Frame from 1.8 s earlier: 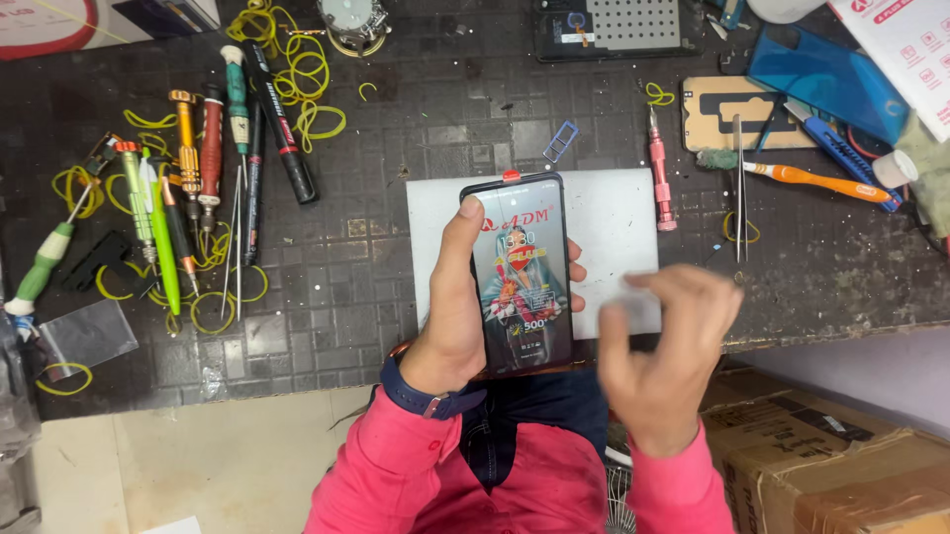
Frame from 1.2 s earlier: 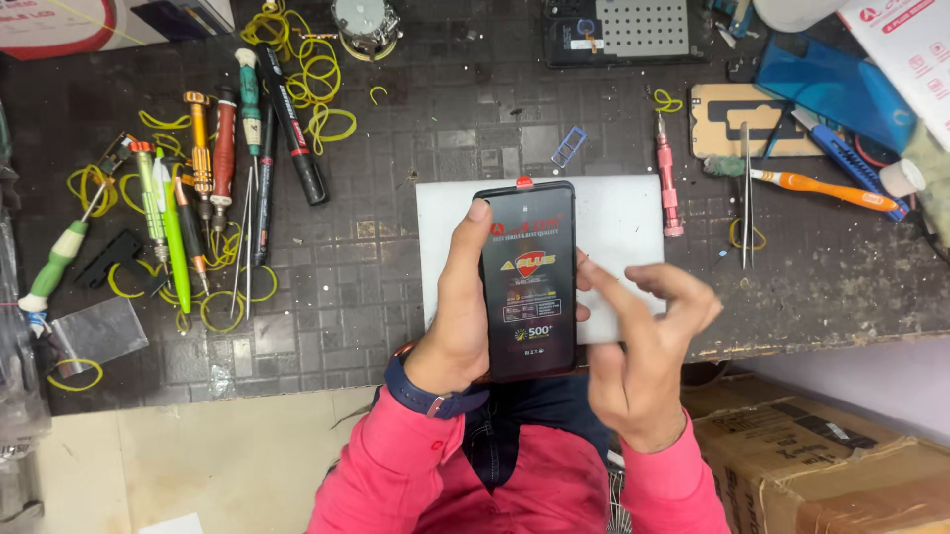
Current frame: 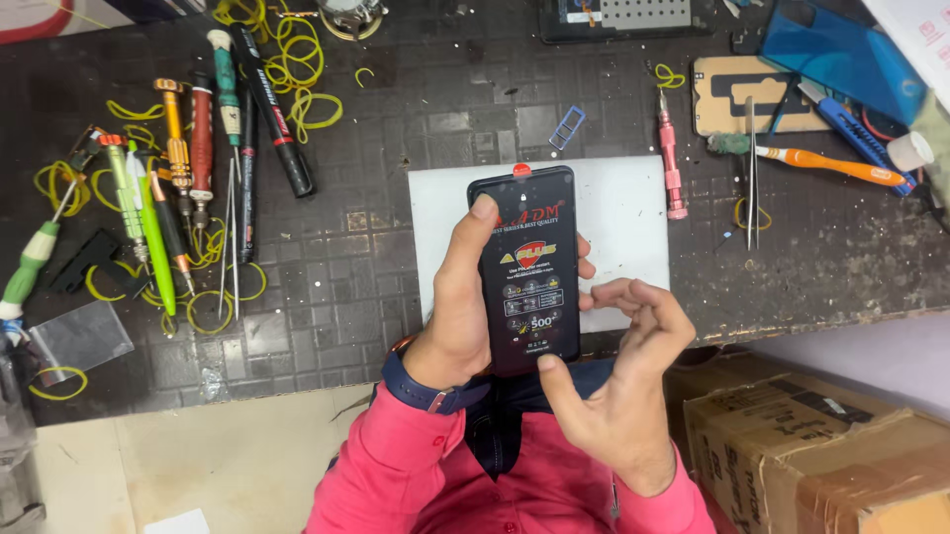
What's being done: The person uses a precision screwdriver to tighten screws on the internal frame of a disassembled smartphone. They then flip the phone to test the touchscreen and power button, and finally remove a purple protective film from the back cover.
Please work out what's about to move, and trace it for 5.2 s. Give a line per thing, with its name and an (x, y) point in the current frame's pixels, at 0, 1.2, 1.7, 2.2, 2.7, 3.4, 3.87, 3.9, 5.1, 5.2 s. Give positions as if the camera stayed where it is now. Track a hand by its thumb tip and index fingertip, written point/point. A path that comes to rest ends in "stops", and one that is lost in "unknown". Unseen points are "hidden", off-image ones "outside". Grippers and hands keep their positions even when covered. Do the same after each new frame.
left hand: (476, 197)/(564, 210) (484, 202)/(571, 231) (484, 201)/(568, 224) stops
right hand: (548, 352)/(638, 283) (508, 364)/(528, 295) (540, 362)/(577, 290) (520, 372)/(541, 301) (514, 389)/(518, 325) (545, 383)/(573, 321) (514, 410)/(526, 339) (513, 411)/(524, 339) (596, 388)/(608, 320) (597, 388)/(608, 319)

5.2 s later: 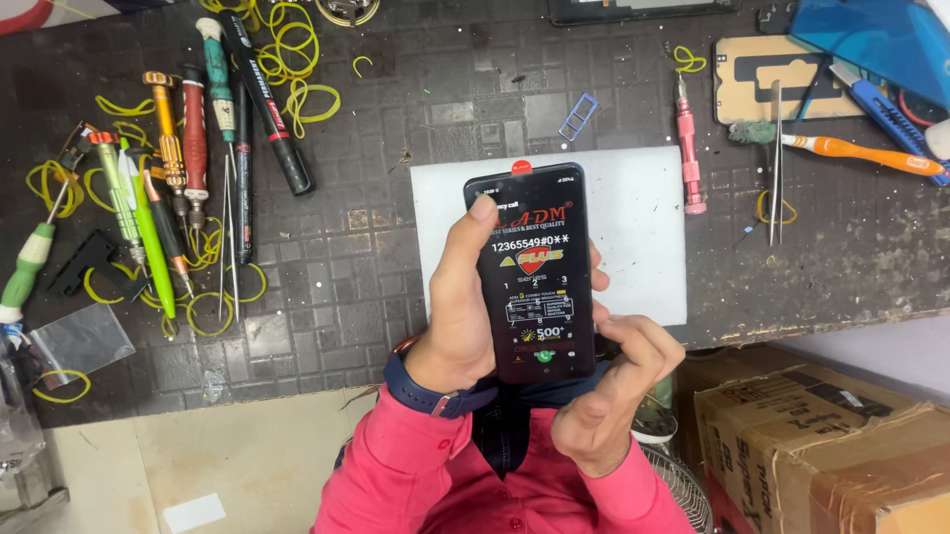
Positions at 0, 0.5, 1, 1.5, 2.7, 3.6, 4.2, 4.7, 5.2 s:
blue-framed smartphone: (533, 273) (528, 273) (525, 274) (519, 276) (501, 246) (591, 251) (557, 279) (551, 277) (539, 274)
blue SIM tray: (577, 117) (577, 117) (577, 117) (577, 117) (577, 117) (577, 117) (577, 117) (576, 118) (608, 233)
left hand: (475, 199)/(576, 219) (489, 210)/(571, 219) (451, 199)/(560, 203) (432, 199)/(561, 219) (520, 230)/(531, 191) (547, 278)/(548, 254) (531, 296)/(523, 268) (528, 296)/(520, 270) (526, 295)/(514, 265)
right hand: (601, 397)/(614, 321) (595, 396)/(606, 319) (589, 393)/(597, 315) (603, 401)/(602, 317) (629, 368)/(619, 290) (641, 389)/(637, 320) (592, 128)/(626, 76) (573, 132)/(601, 101) (641, 225)/(670, 207)

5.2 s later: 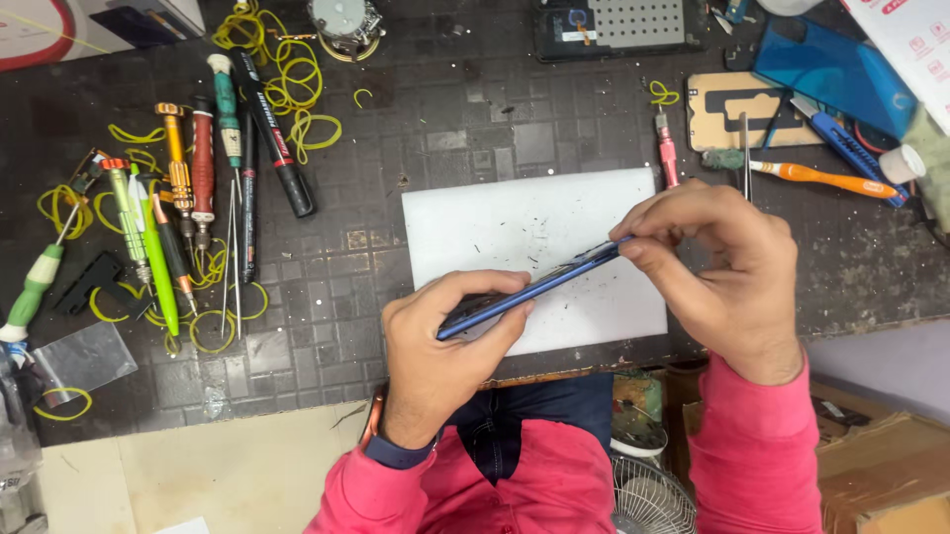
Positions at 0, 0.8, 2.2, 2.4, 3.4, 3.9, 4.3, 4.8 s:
blue-framed smartphone: (534, 288) (541, 290) (563, 311) (569, 287) (565, 299) (570, 297) (582, 291) (582, 291)
purple phone back cover: (612, 25) (612, 25) (612, 25) (612, 25) (612, 25) (612, 25) (612, 25) (609, 6)
left hand: (523, 307)/(512, 280) (521, 304)/(510, 277) (545, 396)/(529, 320) (518, 368)/(496, 294) (504, 335)/(482, 293) (504, 330)/(487, 293) (504, 326)/(487, 300) (500, 325)/(477, 296)
right hand: (626, 242)/(651, 225) (612, 268)/(613, 257) (570, 329)/(579, 326) (579, 303)/(583, 312) (650, 345)/(644, 331) (690, 337)/(684, 328) (653, 84)/(670, 29) (625, 49)/outside

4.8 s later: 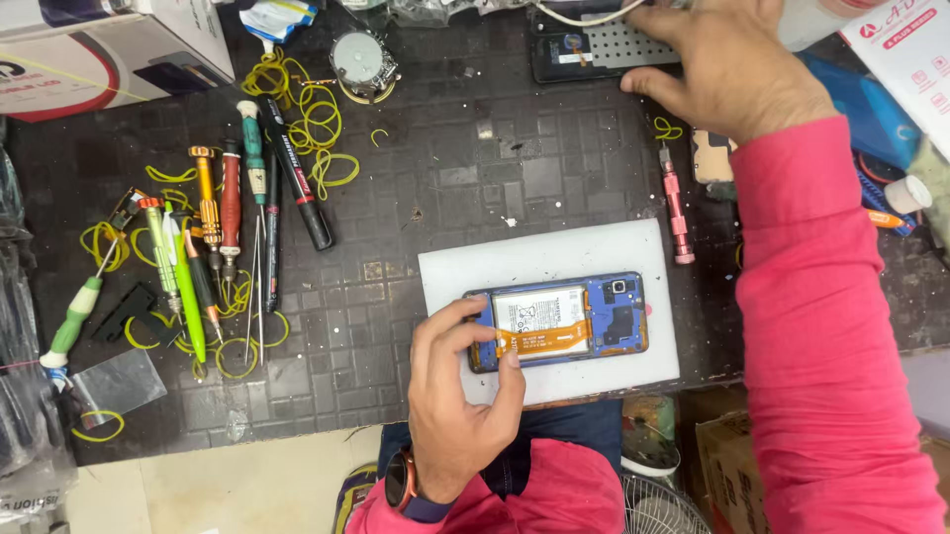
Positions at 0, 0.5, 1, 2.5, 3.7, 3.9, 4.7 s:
purple phone back cover: (612, 44) (621, 64) (576, 240) (622, 345) (644, 370) (644, 365) (658, 394)
left hand: (506, 356)/(483, 328) (496, 357)/(433, 319) (536, 309)/(472, 233) (602, 351)/(589, 306) (616, 380)/(608, 345) (620, 376)/(607, 340) (603, 406)/(633, 403)
right hand: (629, 83)/(636, 18) (686, 72)/(680, 69) (639, 244)/(628, 233) (624, 340)/(648, 310) (636, 357)/(666, 344) (648, 353)/(665, 339) (645, 381)/(698, 388)

